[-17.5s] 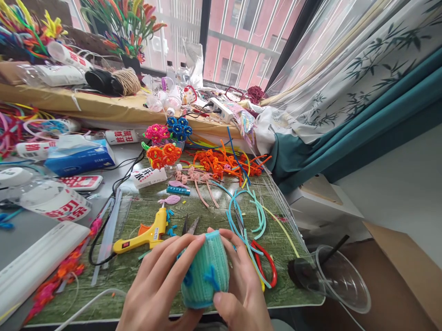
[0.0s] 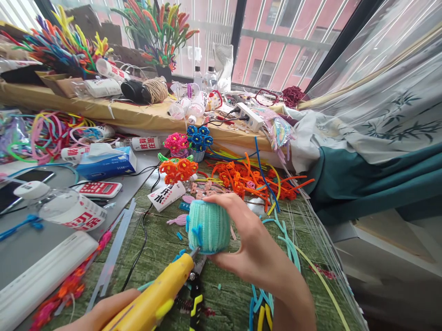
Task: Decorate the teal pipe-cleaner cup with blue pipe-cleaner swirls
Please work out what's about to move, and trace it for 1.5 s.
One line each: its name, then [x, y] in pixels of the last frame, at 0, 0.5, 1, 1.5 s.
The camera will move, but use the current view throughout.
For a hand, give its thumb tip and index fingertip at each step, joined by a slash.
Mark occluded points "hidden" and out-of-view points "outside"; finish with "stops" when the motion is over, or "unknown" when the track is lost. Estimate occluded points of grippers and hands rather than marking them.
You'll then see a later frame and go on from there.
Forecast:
teal pipe-cleaner cup: [209, 226] [217, 222] [234, 217] [238, 215]
yellow hot glue gun: hidden hidden [154, 257] [164, 254]
right hand: [218, 249]/[202, 205] [224, 245]/[209, 201] [234, 244]/[239, 198] [240, 239]/[244, 196]

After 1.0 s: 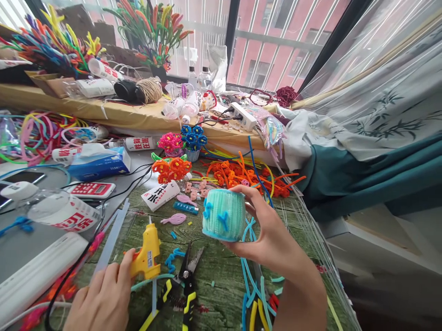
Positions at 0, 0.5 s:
yellow hot glue gun: [147, 257] [156, 254]
left hand: [108, 284]/[127, 255] [173, 285]/[171, 264]

